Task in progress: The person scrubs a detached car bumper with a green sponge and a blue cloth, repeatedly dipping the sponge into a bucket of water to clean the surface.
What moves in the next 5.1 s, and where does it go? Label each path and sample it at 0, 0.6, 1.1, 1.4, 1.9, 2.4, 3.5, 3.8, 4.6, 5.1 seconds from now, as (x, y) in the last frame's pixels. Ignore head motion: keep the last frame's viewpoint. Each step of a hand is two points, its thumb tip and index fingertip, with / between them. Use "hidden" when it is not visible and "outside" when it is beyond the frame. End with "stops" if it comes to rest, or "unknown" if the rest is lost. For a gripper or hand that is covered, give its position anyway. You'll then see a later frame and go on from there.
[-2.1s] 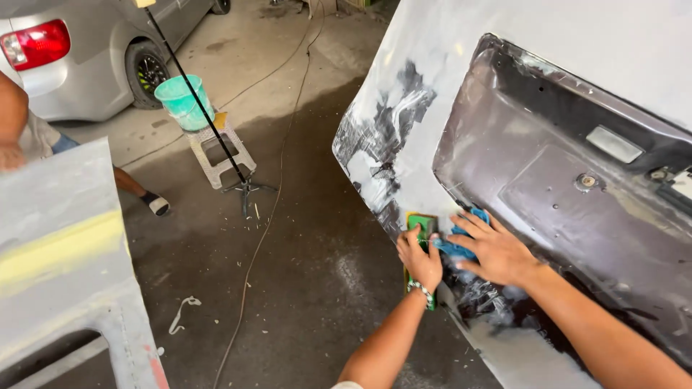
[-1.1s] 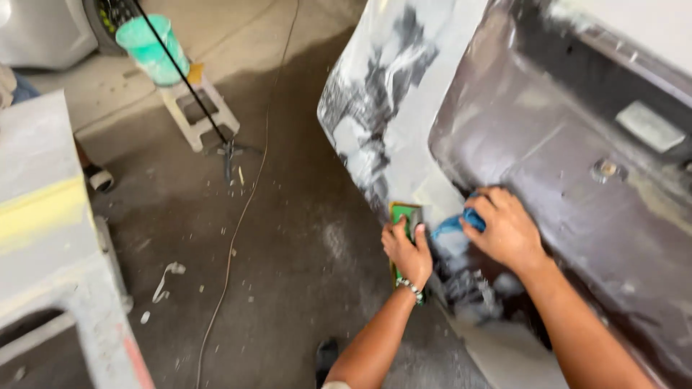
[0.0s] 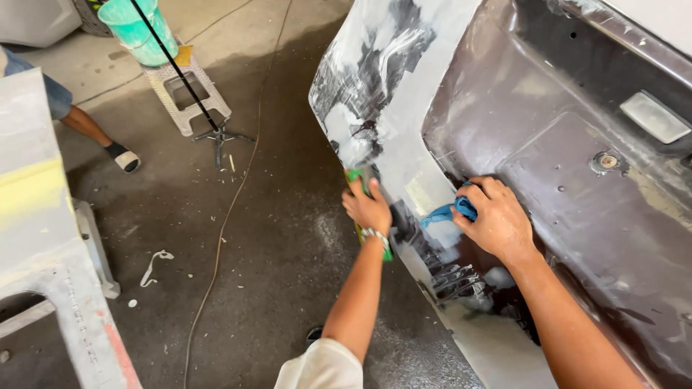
green sanding sponge block: (368, 210) (400, 235) (404, 235) (400, 228) (413, 247) (417, 256) (388, 245) (415, 289) (379, 230) (381, 235)
blue cloth: (451, 212) (451, 207) (452, 208) (458, 196) (461, 190) (461, 186) stops
left hand: (376, 184)/(360, 182) (413, 218)/(395, 207) (421, 214)/(401, 205) (417, 207)/(398, 198) (432, 224)/(412, 216) (431, 228)/(410, 218) (397, 219)/(380, 217) (429, 268)/(408, 258) (365, 226)/(358, 223) (370, 229)/(361, 227)
right hand: (454, 211)/(462, 196) (454, 207)/(462, 192) (455, 204)/(462, 190) (465, 200)/(473, 182) (466, 198)/(474, 178) (465, 197)/(469, 174) (465, 195)/(469, 175) stops

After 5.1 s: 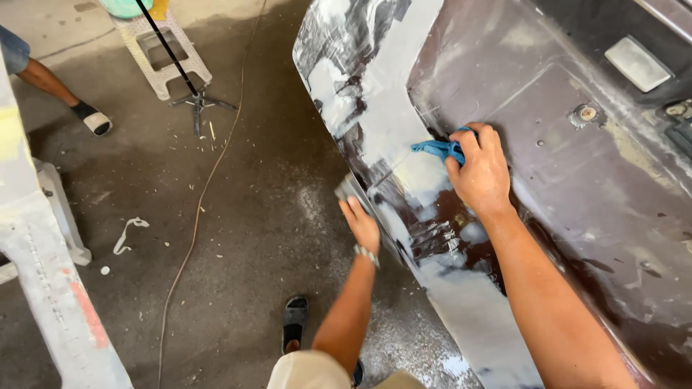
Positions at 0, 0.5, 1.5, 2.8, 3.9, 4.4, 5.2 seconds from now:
green sanding sponge block: (362, 207) (388, 242) (411, 268) (390, 157) (382, 134) (373, 113) (387, 162)
blue cloth: (443, 149) (445, 149) (444, 153) (444, 160) (446, 168) stops
left hand: (352, 200)/(343, 199) (376, 225)/(372, 218) (424, 248)/(401, 236) (414, 140)/(394, 127) (406, 106)/(386, 99) (388, 79)/(368, 76) (413, 149)/(394, 135)

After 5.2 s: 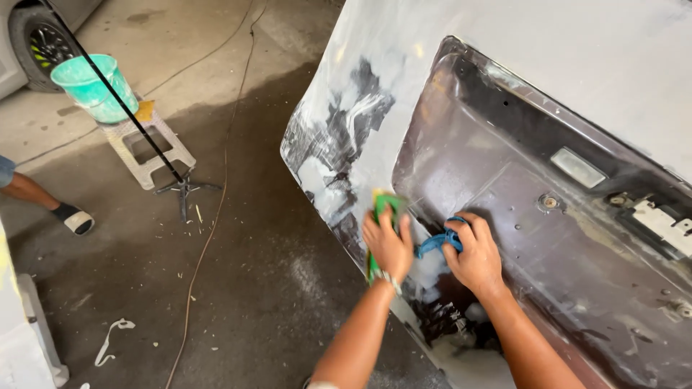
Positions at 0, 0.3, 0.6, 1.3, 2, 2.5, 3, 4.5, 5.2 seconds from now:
green sanding sponge block: (385, 232) (397, 247) (377, 203) (408, 246) (371, 195) (369, 194) (372, 194) (356, 172) (376, 217)
blue cloth: (441, 240) (445, 237) (442, 238) (449, 240) (444, 242) (448, 243) (433, 250) (416, 198) (412, 195)
left hand: (407, 218)/(388, 206) (419, 235)/(401, 222) (396, 182)/(378, 176) (426, 233)/(409, 218) (387, 171)/(372, 165) (385, 170)/(369, 165) (387, 171)/(368, 165) (372, 148)/(356, 141) (391, 195)/(372, 183)
right hand: (449, 239)/(450, 219) (448, 238)/(450, 219) (450, 239)/(451, 220) (450, 237)/(452, 219) (452, 237)/(452, 219) (453, 238)/(453, 220) (425, 254)/(430, 224) (425, 205)/(421, 174) (417, 200)/(413, 173)

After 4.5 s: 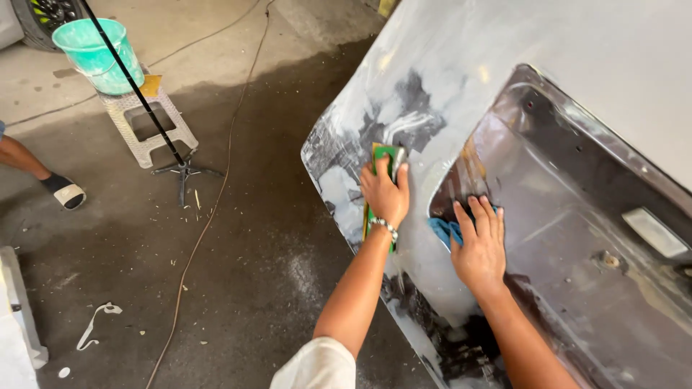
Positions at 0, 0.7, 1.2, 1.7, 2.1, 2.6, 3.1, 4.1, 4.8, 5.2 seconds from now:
green sanding sponge block: (384, 190) (403, 243) (398, 236) (388, 210) (391, 217) (389, 199) (388, 202) (379, 195) (397, 257) (391, 253)
left hand: (405, 167)/(388, 156) (422, 222)/(402, 206) (419, 224)/(405, 210) (408, 189)/(395, 178) (411, 195)/(397, 186) (409, 173)/(393, 165) (409, 178)/(395, 170) (396, 170)/(381, 165) (411, 230)/(395, 219) (404, 232)/(389, 221)

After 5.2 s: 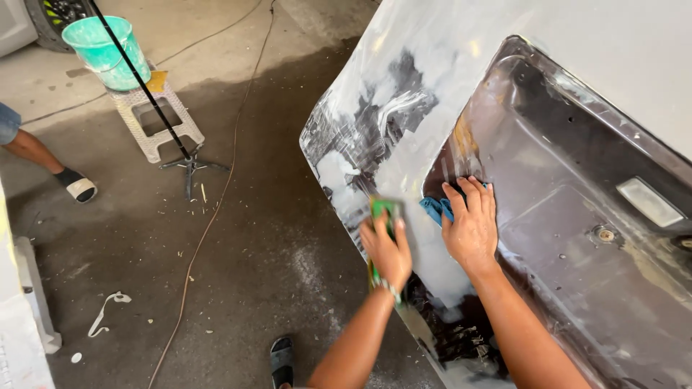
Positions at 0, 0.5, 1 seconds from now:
green sanding sponge block: (386, 242) (383, 255) (383, 260)

